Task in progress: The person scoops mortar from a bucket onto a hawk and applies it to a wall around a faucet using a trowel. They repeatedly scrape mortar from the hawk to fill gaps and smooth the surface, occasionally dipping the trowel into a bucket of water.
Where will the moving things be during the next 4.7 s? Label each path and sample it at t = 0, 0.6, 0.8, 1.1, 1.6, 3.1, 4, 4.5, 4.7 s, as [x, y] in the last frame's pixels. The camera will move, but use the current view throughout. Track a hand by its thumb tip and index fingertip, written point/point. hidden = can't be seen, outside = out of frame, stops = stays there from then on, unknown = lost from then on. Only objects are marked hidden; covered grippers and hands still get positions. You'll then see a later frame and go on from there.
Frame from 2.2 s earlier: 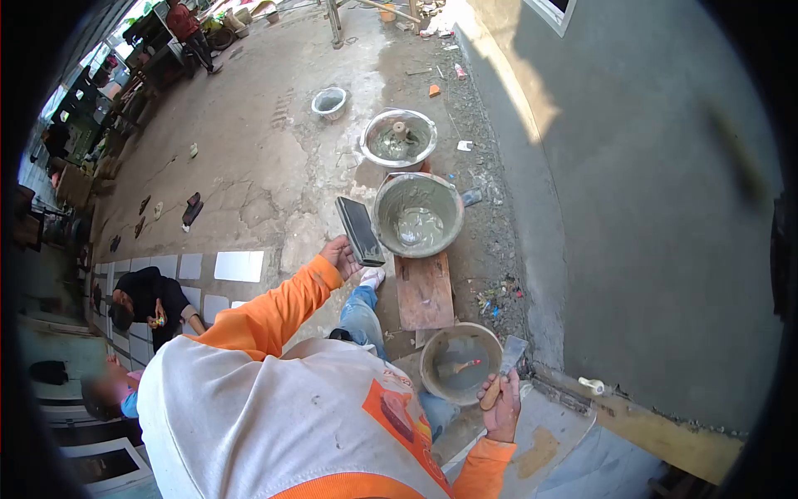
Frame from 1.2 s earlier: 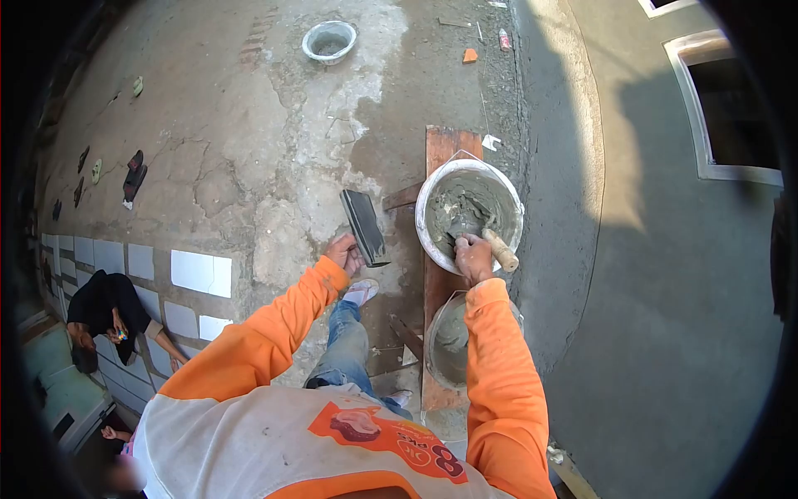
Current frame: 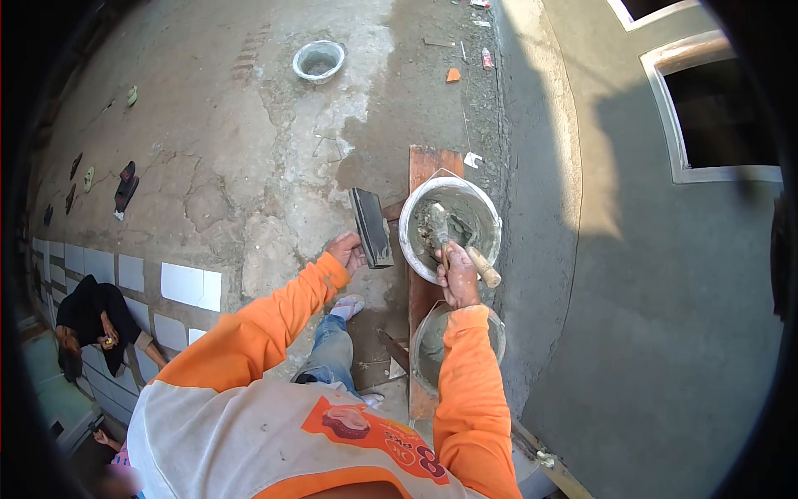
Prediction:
black rectangular hawk (plastering float): [372, 228] [497, 395] [503, 456] outside outside [534, 481] [537, 477] [548, 477] [555, 478]
small wooden-handled putty trowel: [441, 235] [507, 417] [501, 476] outside outside [560, 480] [563, 460] [560, 477] [557, 497]
left hand: [358, 232]/[370, 230] [483, 383]/[507, 388] [493, 448]/[507, 452] outside outside [532, 483]/[535, 480] [538, 478]/[538, 477] [548, 480]/[549, 477] [555, 480]/[555, 476]
right hand: [451, 247]/[448, 238] [501, 429]/[515, 423] [492, 489]/[503, 485] outside outside [564, 483]/[562, 478] [568, 456]/[565, 459] [561, 478]/[560, 475] outside/[557, 495]

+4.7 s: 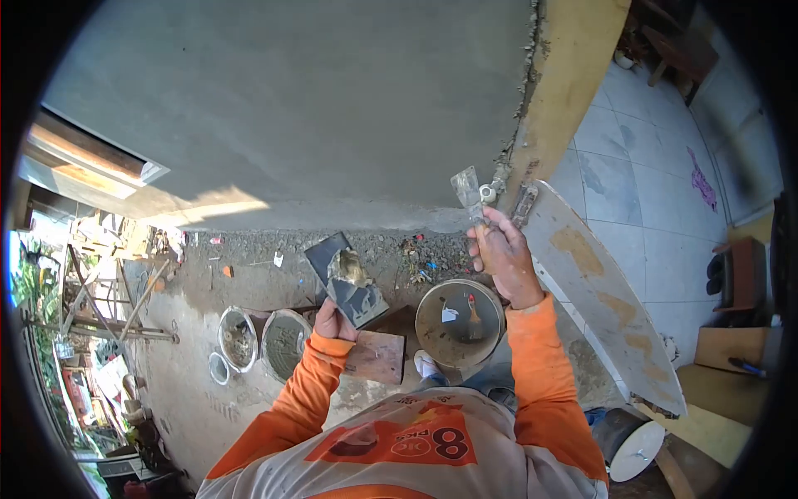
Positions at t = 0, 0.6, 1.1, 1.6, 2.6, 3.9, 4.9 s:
black rectangular hawk (plastering float): [347, 279] [383, 264] [378, 274] [381, 267] [376, 272] [373, 292] [383, 300]
small wooden-handled putty trowel: [475, 212] [412, 280] [424, 283] [516, 181] [522, 191] [516, 224] [473, 161]
left hand: [331, 291]/[350, 275] [377, 278]/[385, 256] [369, 288]/[374, 264] [366, 276]/[386, 260] [360, 280]/[379, 267] [367, 306]/[371, 289] [380, 312]/[383, 296]
right hand: [486, 227]/[481, 208] [431, 296]/[426, 278] [448, 274]/[425, 268] [517, 187]/[519, 179] [515, 190]/[521, 184] [522, 228]/[515, 214] [477, 154]/[479, 163]

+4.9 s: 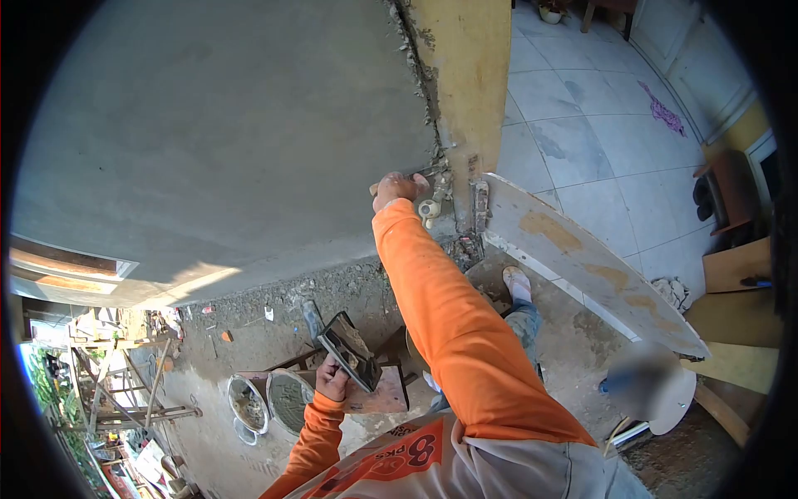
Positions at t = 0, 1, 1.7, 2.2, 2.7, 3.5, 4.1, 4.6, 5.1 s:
black rectangular hawk (plastering float): [349, 351] [348, 371] [342, 369] [350, 363] [351, 369] [344, 353] [321, 366] [296, 381] [308, 372]
small wooden-handled putty trowel: [401, 182] [409, 189] [400, 181] [385, 190] [395, 187] [396, 349] [386, 352] [394, 368] [337, 381]
left hand: [349, 363]/[349, 346] [344, 383]/[346, 368] [340, 381]/[341, 365] [349, 376]/[350, 359] [350, 382]/[350, 365] [327, 361]/[348, 350] [306, 378]/[325, 362] [279, 392]/[298, 378] [296, 384]/[308, 362]
right hand: [402, 174]/[410, 182] [423, 184]/[420, 188] [398, 176]/[423, 167] [376, 190]/[405, 172] [379, 187]/[407, 170] [411, 346]/[397, 343] [399, 370]/[394, 356] [390, 371]/[377, 358] [339, 382]/[332, 368]

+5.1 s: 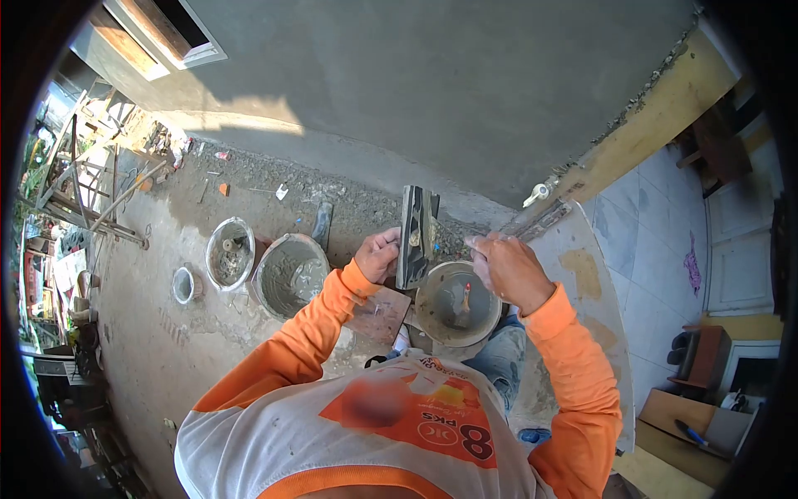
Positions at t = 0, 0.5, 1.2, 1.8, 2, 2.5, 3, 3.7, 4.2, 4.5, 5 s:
black rectangular hawk (plastering float): [418, 237] [433, 249] [416, 302] [407, 317] [400, 317] [408, 315] [407, 316] [440, 298] [434, 310] [426, 314] [428, 313]
small wooden-handled putty trowel: [476, 253] [471, 284] [530, 260] [518, 201] [501, 200] [490, 199] [485, 183] [538, 222] [544, 210] stops
left hand: [400, 241]/[416, 230] [408, 259]/[419, 230] [404, 305]/[414, 295] [402, 321]/[405, 312] [395, 322]/[399, 312] [403, 319]/[407, 311] [403, 321]/[407, 312] [434, 302]/[439, 297] [428, 314]/[433, 305] [419, 320]/[425, 310] [422, 318]/[426, 310]
right hand: [482, 253]/[476, 241] [488, 283]/[473, 277] [535, 263]/[533, 253] [516, 193]/[524, 198] [502, 194]/[512, 197] [487, 195]/[497, 199] [477, 189]/[486, 186] [537, 228]/[540, 221] [540, 218]/[544, 212] stops

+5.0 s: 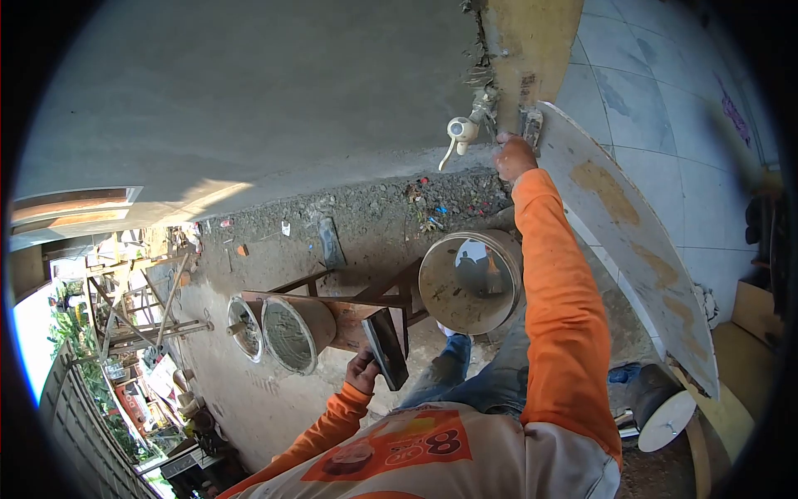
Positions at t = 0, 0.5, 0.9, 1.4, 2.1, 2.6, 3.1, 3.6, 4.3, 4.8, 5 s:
black rectangular hawk (plastering float): [385, 349] [360, 339] [309, 386] [330, 419] [346, 427] [376, 433] [379, 437] [377, 435] [245, 405] [201, 389] [216, 369]
small wooden-handled putty trowel: [499, 138] [488, 258] [299, 332] [282, 331] [238, 345] [242, 336] [244, 337] [244, 338] [189, 382] [197, 396] [219, 391]
left hand: [378, 358]/[383, 347] [346, 348]/[365, 334] [308, 394]/[311, 387] [331, 427]/[332, 420] [347, 433]/[347, 426] [377, 439]/[378, 432] [379, 442]/[381, 435] [378, 441]/[379, 435] [250, 414]/[246, 404] [204, 398]/[201, 382] [215, 378]/[217, 363]
right hand: [497, 150]/[502, 136] [488, 264]/[492, 254] [301, 335]/[302, 327] [280, 331]/[280, 326] [236, 345]/[236, 340] [239, 337]/[240, 334] [242, 340]/[241, 335] [243, 340]/[245, 341] [182, 380]/[189, 380] [206, 398]/[190, 398] [235, 399]/[210, 393]

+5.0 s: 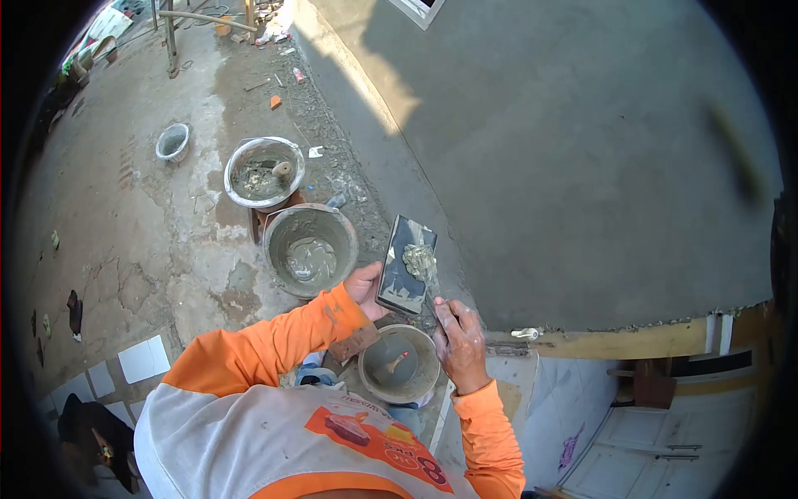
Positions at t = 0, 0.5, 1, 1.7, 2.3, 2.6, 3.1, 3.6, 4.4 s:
black rectangular hawk (plastering float): [408, 264] [460, 292] [466, 308] [474, 323] [481, 332] [467, 329] [480, 337] [495, 335] [472, 322]
small wooden-handled putty trowel: [436, 303] [510, 367] [482, 369] [510, 396] [519, 366] [501, 386] [556, 396] [547, 342] [551, 328]
left hand: [381, 256]/[411, 262] [436, 281]/[464, 291] [445, 296]/[471, 307] [456, 308]/[473, 318] [471, 327]/[480, 336] [460, 327]/[462, 328] [475, 325]/[484, 336] [491, 329]/[498, 341] [468, 311]/[477, 327]
right hand: [442, 326]/[440, 297] [517, 396]/[521, 375] [479, 385]/[489, 372] [503, 414]/[507, 403] [512, 396]/[519, 376] [507, 398]/[506, 382] [554, 408]/[559, 393] [554, 342]/[553, 344] [552, 322]/[552, 329]

